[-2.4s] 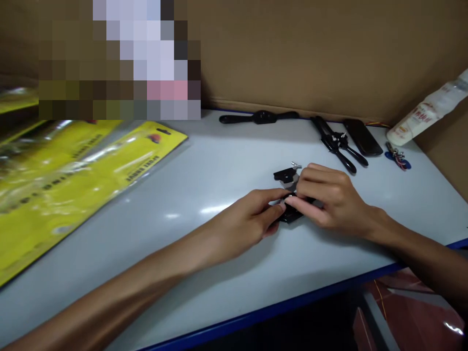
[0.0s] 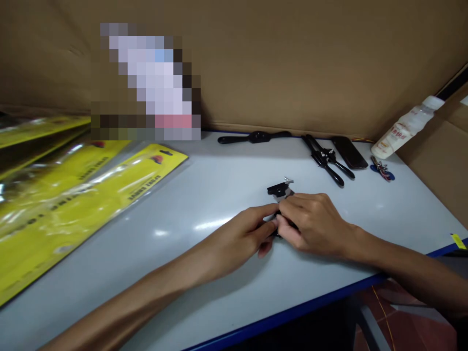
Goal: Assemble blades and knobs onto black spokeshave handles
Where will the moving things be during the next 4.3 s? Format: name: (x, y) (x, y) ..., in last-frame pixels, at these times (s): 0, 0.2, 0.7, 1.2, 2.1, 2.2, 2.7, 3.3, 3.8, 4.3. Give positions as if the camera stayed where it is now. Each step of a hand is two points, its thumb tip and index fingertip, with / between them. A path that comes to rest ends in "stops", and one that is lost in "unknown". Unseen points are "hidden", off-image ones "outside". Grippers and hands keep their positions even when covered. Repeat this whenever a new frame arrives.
black spokeshave: (278, 223) (289, 221) (283, 225) (288, 226) (285, 225) (282, 225) (282, 227) (284, 226) (283, 227) (287, 229)
left hand: (284, 219)/(282, 234) (284, 219)/(293, 223) (287, 221)/(285, 237) (288, 223)/(296, 233) (284, 222)/(297, 226) (282, 221)/(297, 225) (284, 222)/(296, 225) (284, 221)/(296, 224) (285, 222)/(291, 232) (283, 225)/(291, 231)
right hand: (280, 214)/(285, 222) (287, 209)/(293, 209) (283, 213)/(297, 227) (289, 221)/(291, 218) (288, 212)/(294, 222) (284, 219)/(295, 233) (283, 219)/(287, 230) (287, 216)/(297, 231) (285, 219)/(300, 236) (291, 227)/(280, 217)

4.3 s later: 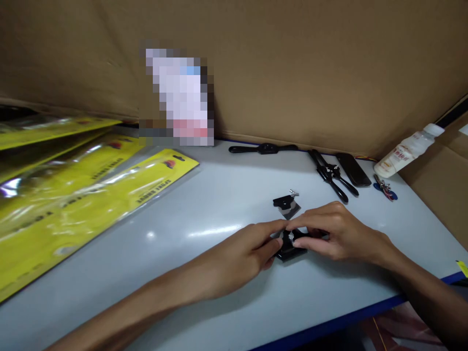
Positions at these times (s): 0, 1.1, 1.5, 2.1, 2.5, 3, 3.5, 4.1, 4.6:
black spokeshave: (291, 245) (287, 236) (306, 175) (310, 177) (312, 178) stops
black spokeshave: (267, 148) (267, 148) (267, 148) (267, 148) (265, 148) (267, 160) (250, 171) (254, 184) (273, 190)
slotted steel blade: (290, 211) (290, 211) (290, 211) (290, 211) (290, 211) (290, 211) (290, 211) (287, 210) (297, 218)
black cap plate: (283, 202) (283, 202) (283, 202) (283, 202) (283, 202) (283, 202) (288, 206) (272, 250) (272, 250)
left hand: (288, 241)/(295, 248) (287, 229)/(287, 217) (240, 173)/(244, 170) (240, 184)/(250, 172) (264, 152)/(257, 145) (261, 161)/(257, 163) (250, 170)/(254, 175) (257, 186)/(251, 200) (277, 193)/(270, 210)
right hand: (296, 244)/(285, 232) (294, 213)/(309, 231) (317, 173)/(323, 192) (330, 192)/(321, 180) (330, 190)/(320, 191) (310, 194)/(303, 193) (290, 212)/(288, 209) (285, 221)/(292, 206) (296, 225)/(294, 207)

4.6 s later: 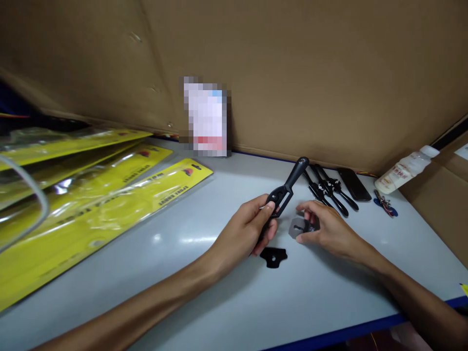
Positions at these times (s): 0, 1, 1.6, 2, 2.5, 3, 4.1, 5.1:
black spokeshave: (278, 200) (290, 213) (290, 216) (271, 200) (274, 201) (275, 197) (290, 224) (283, 215)
slotted steel blade: (298, 228) (291, 213) (287, 213) (270, 197) (273, 198) (273, 194) (280, 223) hidden
black cap plate: (273, 256) (273, 256) (273, 256) (269, 259) (278, 263) (300, 266) (290, 220) (282, 212)
left hand: (282, 203)/(274, 219) (288, 207)/(280, 230) (292, 212)/(285, 236) (272, 197)/(269, 217) (274, 198)/(273, 218) (277, 197)/(272, 217) (291, 223)/(284, 245) (287, 215)/(271, 240)
right hand: (297, 235)/(296, 218) (297, 221)/(298, 226) (296, 221)/(301, 235) (276, 272)/(260, 250) (291, 266)/(264, 262) (293, 277)/(292, 265) (298, 243)/(286, 233) (325, 238)/(325, 234)

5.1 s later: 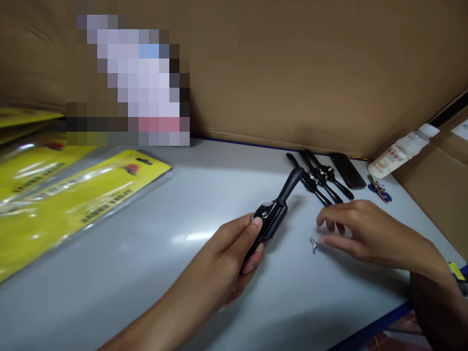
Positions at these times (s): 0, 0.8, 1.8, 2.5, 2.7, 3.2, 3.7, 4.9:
black spokeshave: (269, 219) (275, 224) (283, 239) (277, 240) (279, 244) stops
black cap plate: (268, 216) (273, 221) (282, 239) (275, 241) (277, 243) stops
silver thumbscrew: (314, 245) (306, 237) (283, 231) (271, 230) (273, 234) (277, 236) (277, 237) (284, 233)
left hand: (274, 218)/(255, 252) (278, 221)/(262, 250) (285, 232)/(277, 257) (277, 234)/(276, 250) (278, 240)/(274, 259) (279, 241)/(274, 259) (281, 242)/(278, 257) (279, 234)/(270, 276)
right hand: (321, 237)/(320, 232) (309, 243)/(314, 251) (303, 229)/(292, 239) (279, 226)/(275, 233) (282, 234)/(273, 241) (285, 239)/(277, 240) (284, 238)/(277, 242) (288, 236)/(282, 238)

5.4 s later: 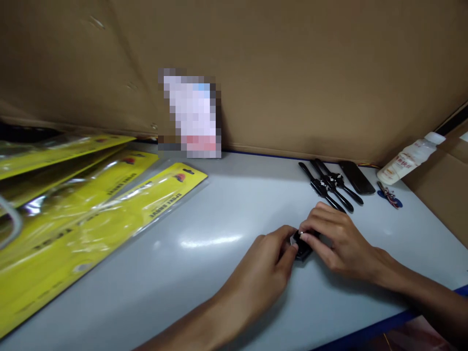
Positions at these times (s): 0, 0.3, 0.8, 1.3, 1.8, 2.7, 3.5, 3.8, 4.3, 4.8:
black spokeshave: (301, 245) (301, 247) (301, 238) (303, 245) (302, 245) (302, 243) (300, 244) (300, 242) (304, 240) (293, 228)
black cap plate: (301, 244) (301, 246) (301, 236) (301, 239) (302, 242) (301, 242) (300, 242) (300, 241) (303, 238) (293, 226)
silver thumbscrew: (300, 235) (296, 238) (302, 231) (303, 234) (305, 237) (304, 237) (304, 239) (303, 238) (303, 235) (294, 224)
left hand: (301, 242)/(302, 254) (300, 246)/(305, 244) (302, 241)/(310, 231) (312, 262)/(310, 240) (308, 259)/(310, 239) (305, 260)/(308, 246) (304, 259)/(306, 254) (304, 258)/(306, 253) (303, 256)/(308, 232) (290, 244)/(295, 208)
right hand: (303, 233)/(301, 242) (305, 232)/(299, 241) (305, 234)/(301, 231) (306, 228)/(316, 242) (309, 239)/(300, 231) (306, 231)/(304, 241) (306, 237)/(309, 250) (305, 239)/(311, 254) (317, 214)/(307, 220) (313, 220)/(298, 219)

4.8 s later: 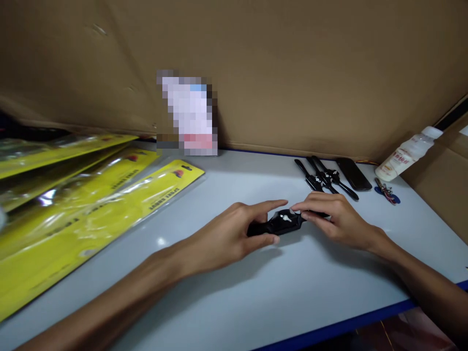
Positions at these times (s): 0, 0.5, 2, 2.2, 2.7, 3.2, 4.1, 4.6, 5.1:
black spokeshave: (284, 221) (286, 229) (292, 226) (292, 227) (271, 193) (246, 184) (302, 183) (301, 180) (301, 180)
black spokeshave: (333, 176) (333, 176) (333, 176) (333, 176) (333, 176) (333, 176) (330, 164) (298, 212) (295, 204)
left hand: (280, 236)/(288, 203) (278, 223)/(293, 224) (292, 228)/(296, 233) (293, 230)/(300, 227) (271, 197)/(268, 188) (249, 191)/(242, 173) (307, 188)/(308, 168) (294, 220)/(279, 235) (291, 212)/(284, 227)
right hand: (304, 214)/(289, 213) (311, 221)/(278, 225) (295, 218)/(297, 218) (297, 218)/(295, 217) (335, 168)/(332, 177) (347, 188)/(341, 184) (337, 178)/(336, 184) (315, 212)/(320, 210) (298, 208)/(299, 210)

